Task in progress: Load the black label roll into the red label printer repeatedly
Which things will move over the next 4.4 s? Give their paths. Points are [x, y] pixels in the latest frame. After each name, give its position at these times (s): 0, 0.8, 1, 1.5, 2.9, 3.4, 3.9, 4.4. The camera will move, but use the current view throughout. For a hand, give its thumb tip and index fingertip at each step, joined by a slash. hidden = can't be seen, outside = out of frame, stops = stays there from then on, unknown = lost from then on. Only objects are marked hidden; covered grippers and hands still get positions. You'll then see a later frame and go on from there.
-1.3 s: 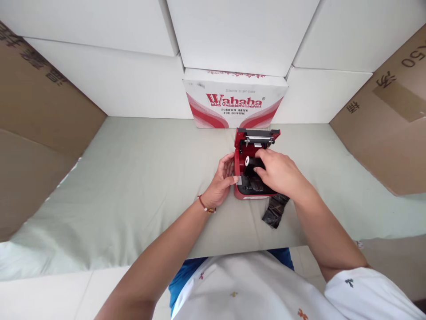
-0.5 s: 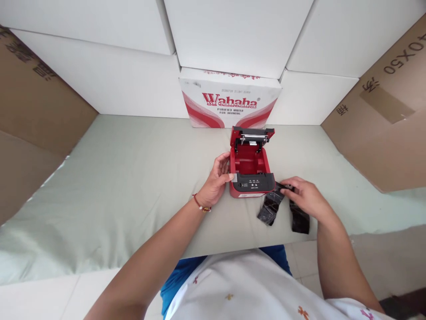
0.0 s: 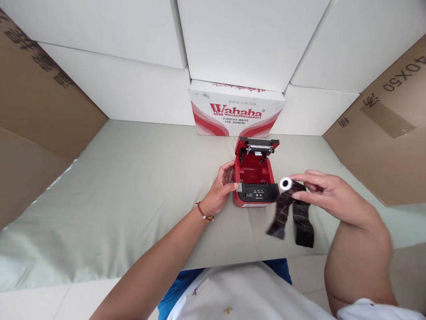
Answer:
black label roll: [292, 188] [252, 172] stops
left hand: [240, 184]/[235, 163] [251, 205]/[260, 194] [251, 207]/[263, 196] [251, 210]/[263, 202] [243, 188]/[237, 153] [241, 184]/[238, 154] [243, 185]/[235, 153] [230, 165]/[228, 166]
right hand: [292, 193]/[284, 182] [253, 172]/[248, 167] [272, 149]/[267, 146] [275, 171]/[262, 160] [283, 208]/[263, 194] [285, 210]/[263, 200] [283, 205]/[263, 200] [269, 171]/[257, 172]

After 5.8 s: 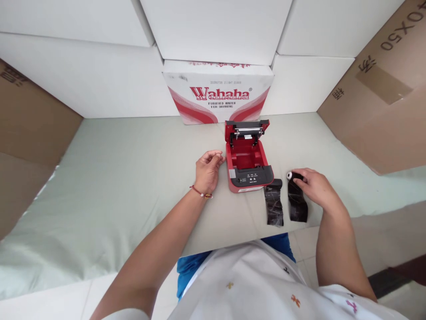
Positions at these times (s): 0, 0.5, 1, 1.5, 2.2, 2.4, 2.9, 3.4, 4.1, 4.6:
black label roll: [296, 179] [299, 180] [245, 154] [242, 157] hidden hidden hidden hidden [243, 157] [281, 160]
left hand: [222, 153]/[220, 153] [220, 155]/[220, 158] [219, 160]/[219, 166] [249, 188]/[254, 182] [249, 186]/[253, 183] [249, 186]/[253, 183] [227, 169]/[224, 156] [235, 174]/[220, 139] [234, 173]/[228, 141] [230, 167]/[228, 142]
right hand: [295, 177]/[289, 172] [301, 181]/[296, 173] [246, 154]/[242, 149] [242, 156]/[234, 152] [262, 161]/[257, 160] [265, 163]/[262, 166] [265, 167]/[251, 162] [270, 193]/[246, 187] [250, 157]/[243, 154] [285, 165]/[281, 155]

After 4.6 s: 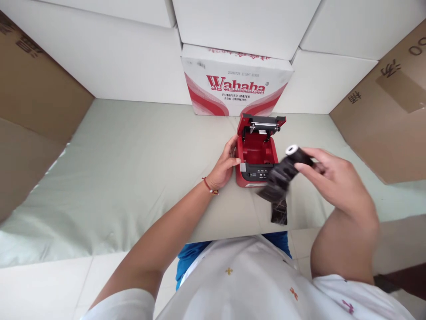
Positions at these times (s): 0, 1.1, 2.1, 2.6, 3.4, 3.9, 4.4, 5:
black label roll: [299, 157] [310, 195] stops
black label roll: [279, 208] [272, 158] [256, 154] hidden hidden hidden [253, 154] [309, 172]
left hand: [241, 160]/[240, 136] [227, 159]/[233, 160] [257, 189]/[267, 178] [263, 183]/[278, 178] [243, 162]/[235, 142] [245, 162]/[231, 132] [245, 165]/[240, 138] [243, 166]/[239, 139]
right hand: [298, 164]/[294, 153] [273, 163]/[267, 151] [267, 122]/[262, 106] [277, 160]/[265, 162] [278, 180]/[258, 179] [283, 180]/[264, 180] [256, 155]/[250, 151] [321, 169]/[309, 159]

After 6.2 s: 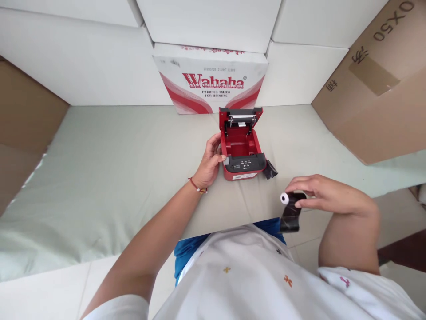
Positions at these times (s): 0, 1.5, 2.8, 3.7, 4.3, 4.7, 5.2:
black label roll: [293, 200] [236, 148] hidden hidden [234, 146] [283, 139] [291, 168]
left hand: [226, 157]/[221, 134] [225, 155]/[219, 137] [241, 177]/[251, 169] [226, 158]/[211, 130] [227, 160]/[220, 136] stops
right hand: [293, 203]/[283, 200] [237, 144]/[231, 138] [258, 152]/[259, 156] [264, 172]/[248, 167] [241, 144]/[238, 145] [290, 148]/[291, 141] [287, 171]/[280, 162]

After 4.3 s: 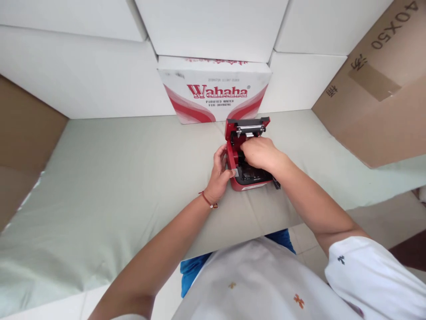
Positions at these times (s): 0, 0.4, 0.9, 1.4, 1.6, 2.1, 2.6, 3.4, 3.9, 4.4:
black label roll: [244, 158] [299, 152] [300, 177] [302, 199] stops
black label roll: [276, 183] [276, 183] [276, 183] [283, 177] [302, 169] [246, 152] [243, 153] [247, 159] hidden hidden
left hand: [235, 170]/[226, 146] [234, 169]/[226, 145] [235, 173]/[226, 145] [235, 173]/[226, 146] [235, 172]/[226, 146] [231, 169]/[227, 150] [260, 191]/[258, 174] [257, 199]/[262, 174] [264, 196]/[264, 196] [244, 177]/[247, 174]
right hand: [248, 153]/[243, 154] [301, 158]/[300, 151] [294, 179]/[286, 169] [284, 180]/[281, 176] [303, 176]/[296, 163] [251, 153]/[245, 146] [250, 153]/[244, 147] [266, 136]/[248, 128] [265, 170]/[262, 167] [274, 175]/[254, 172]

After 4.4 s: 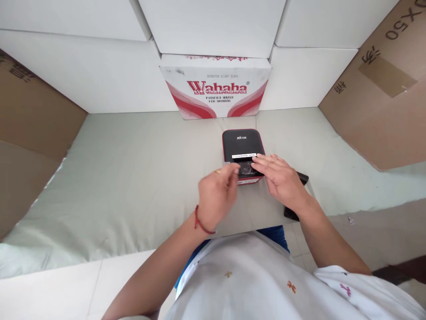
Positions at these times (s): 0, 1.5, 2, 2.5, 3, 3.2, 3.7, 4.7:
black label roll: [300, 184] [300, 184] [300, 184] [296, 181] [258, 154] [242, 151] [238, 149] [239, 152]
black label roll: hidden [248, 149] [272, 176] stops
left hand: [234, 171]/[239, 169] [213, 146]/[205, 167] [221, 153]/[219, 153] [221, 159]/[221, 161] [222, 157]/[221, 162] [222, 156]/[221, 162] [227, 170]/[229, 158] [244, 183]/[250, 177]
right hand: [267, 172]/[248, 168] [249, 154]/[245, 148] [281, 170]/[279, 165] [298, 181]/[292, 176] [263, 155]/[256, 148] [250, 150]/[246, 150] [243, 149]/[237, 146] [259, 136]/[249, 124]

